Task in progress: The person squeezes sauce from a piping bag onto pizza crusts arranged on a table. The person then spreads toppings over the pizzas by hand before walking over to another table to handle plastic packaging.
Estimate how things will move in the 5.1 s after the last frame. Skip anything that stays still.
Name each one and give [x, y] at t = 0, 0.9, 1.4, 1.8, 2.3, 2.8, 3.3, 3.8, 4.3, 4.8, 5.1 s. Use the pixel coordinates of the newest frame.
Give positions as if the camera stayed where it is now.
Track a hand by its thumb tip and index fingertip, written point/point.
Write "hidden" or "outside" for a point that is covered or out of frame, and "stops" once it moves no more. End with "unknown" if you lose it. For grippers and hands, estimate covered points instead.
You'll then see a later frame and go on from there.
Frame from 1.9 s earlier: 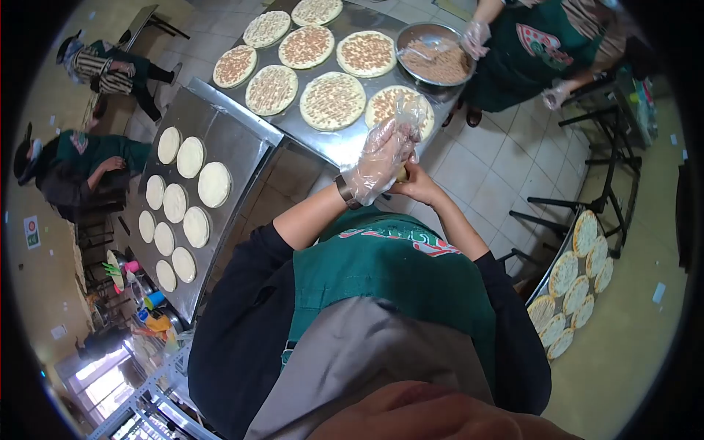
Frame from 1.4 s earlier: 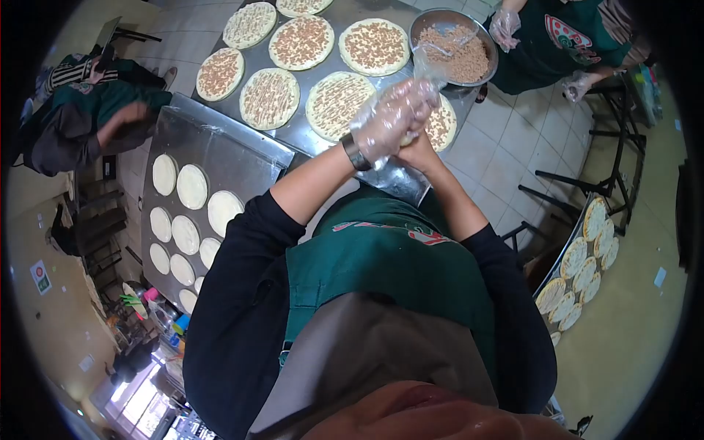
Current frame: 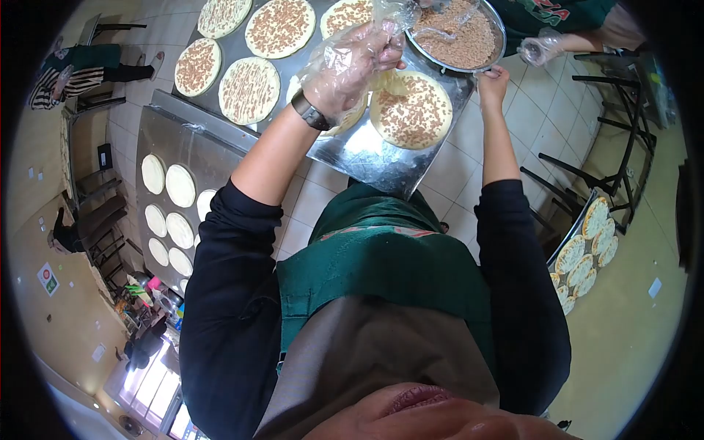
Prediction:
clear plastic piping bag of pale yellow sauce: [389, 64] [382, 49] [395, 51] [385, 47] [420, 68] [422, 122] [441, 155] [434, 172] [446, 176] [538, 212] [578, 259]
left hand: [395, 33]/[402, 48] [363, 14]/[397, 19] [395, 65]/[396, 49] [385, 50]/[404, 46] [383, 92]/[414, 75] [389, 128]/[413, 121] [428, 146]/[437, 141] [449, 156]/[449, 160] [469, 161]/[476, 159] [555, 204]/[552, 206] [606, 251]/[593, 251]
right hand: [476, 72]/[489, 69] [416, 58]/[417, 50] [416, 50]/[416, 44] [460, 63]/[455, 60] [406, 98]/[410, 65] [411, 157]/[428, 144] [451, 186]/[479, 161] unknown

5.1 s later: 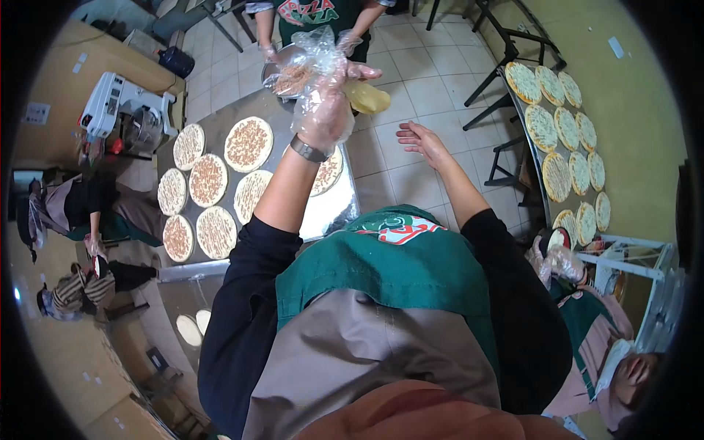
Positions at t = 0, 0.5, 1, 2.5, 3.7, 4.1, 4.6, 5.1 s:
clear plastic piping bag of pale yellow sauce: [354, 92] [258, 139] [250, 132] [264, 125] [278, 112] [277, 116] [281, 115] [278, 120]
left hand: [346, 64]/[358, 75] [260, 119]/[271, 129] [237, 122]/[251, 118] [249, 123]/[257, 116] [264, 126]/[269, 110] stops
right hand: [412, 123]/[401, 127] [323, 158]/[314, 137] [254, 149]/[255, 146] [261, 132]/[260, 133] [273, 126]/[273, 126] [274, 124]/[275, 126] [276, 124]/[277, 120] [279, 132]/[277, 130]

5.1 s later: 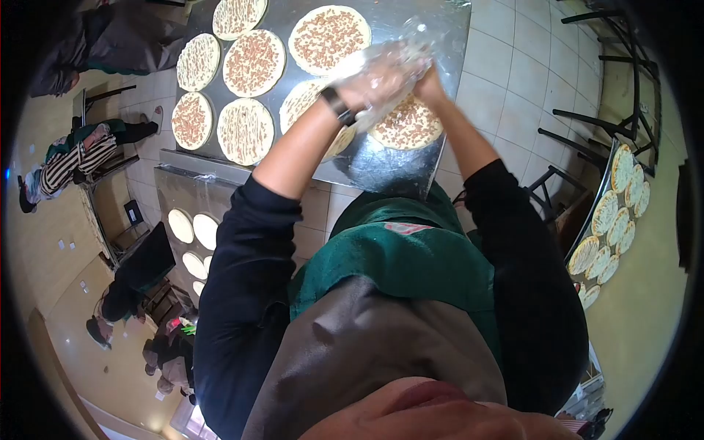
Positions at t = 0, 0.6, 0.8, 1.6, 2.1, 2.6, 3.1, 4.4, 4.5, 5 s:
clear plastic piping bag of pale yellow sauce: [418, 62] [395, 98] [433, 66] [430, 86] [452, 80] [459, 81] [457, 99] [474, 110] [475, 109] [484, 103]
left hand: [405, 82]/[429, 58] [397, 107]/[412, 83] [418, 84]/[440, 64] [425, 105]/[446, 87] [440, 101]/[452, 83] [446, 104]/[460, 85] [459, 117]/[480, 103] [490, 120]/[492, 108] [490, 117]/[490, 107] [499, 115]/[496, 107]
right hand: [400, 66]/[396, 60] [376, 107]/[380, 98] [414, 58]/[406, 56] [405, 93]/[410, 80] [418, 86]/[418, 75] [416, 102]/[420, 88] [425, 99]/[428, 88] [443, 113]/[448, 99] [446, 109]/[452, 95] [454, 95]/[460, 80]

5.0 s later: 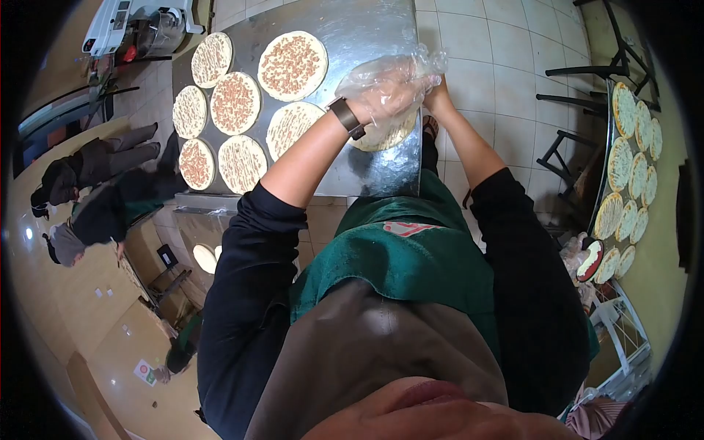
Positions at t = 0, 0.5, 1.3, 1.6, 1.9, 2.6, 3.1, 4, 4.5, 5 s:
clear plastic piping bag of pale yellow sauce: [427, 79] [351, 129] [524, 75] [497, 13] outside outside outside [261, 113] [275, 121] [270, 120]
left hand: [430, 86]/[433, 79] [308, 98]/[320, 118] [524, 29]/[531, 50] outside outside unknown
right hand: [402, 82]/[406, 66] [381, 162]/[376, 142] [524, 104]/[513, 92] [505, 43]/[490, 32] outside outside outside/[219, 1] [274, 106]/[273, 95] [292, 118]/[296, 111] [283, 115]/[289, 118]

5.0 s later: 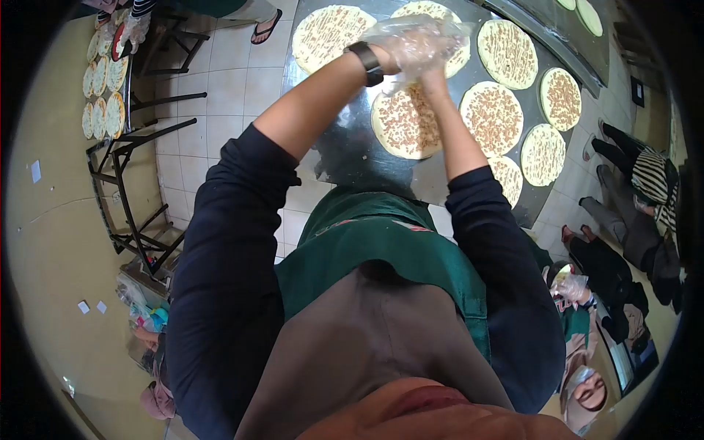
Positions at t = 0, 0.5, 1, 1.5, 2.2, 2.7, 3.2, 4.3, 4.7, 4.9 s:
clear plastic piping bag of pale yellow sauce: [435, 53] [454, 59] [465, 69] [463, 76] [445, 92] [464, 99] [471, 105] [429, 114] [443, 118] [474, 127]
left hand: [436, 54]/[439, 48] [451, 69]/[460, 57] [446, 85]/[458, 66] [450, 89]/[460, 74] [441, 108]/[467, 98] [445, 102]/[465, 92] unknown
right hand: [419, 54]/[413, 49] [439, 57]/[433, 50] [440, 64]/[436, 57] [436, 72]/[435, 59] [404, 85]/[408, 69] [440, 90]/[438, 78] [439, 92]/[444, 77] [395, 109]/[405, 87] [407, 117]/[413, 98] [447, 104]/[441, 96]

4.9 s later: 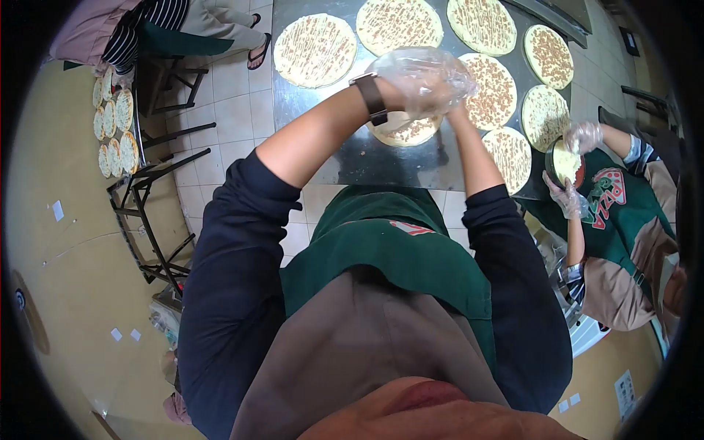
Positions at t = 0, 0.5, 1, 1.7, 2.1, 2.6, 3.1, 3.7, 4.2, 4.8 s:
clear plastic piping bag of pale yellow sauce: [451, 91] [458, 91] [437, 98] [463, 108] [461, 112] [436, 120] [437, 107] [488, 60] [509, 41] [518, 26]
left hand: [440, 101]/[468, 89] [443, 100]/[470, 87] [459, 111]/[469, 92] [454, 113]/[483, 105] [445, 122]/[473, 110] [464, 128]/[473, 113] [455, 96]/[469, 87] outside [530, 34]/[505, 12] [513, 16]/[506, 20]
right hand: [426, 79]/[419, 74] [420, 88]/[421, 73] [405, 101]/[409, 80] [421, 102]/[418, 82] [401, 116]/[407, 96] [416, 119]/[420, 101] [429, 111]/[427, 97] [476, 61]/[464, 68] [504, 42]/[496, 57] [519, 36]/[523, 31]

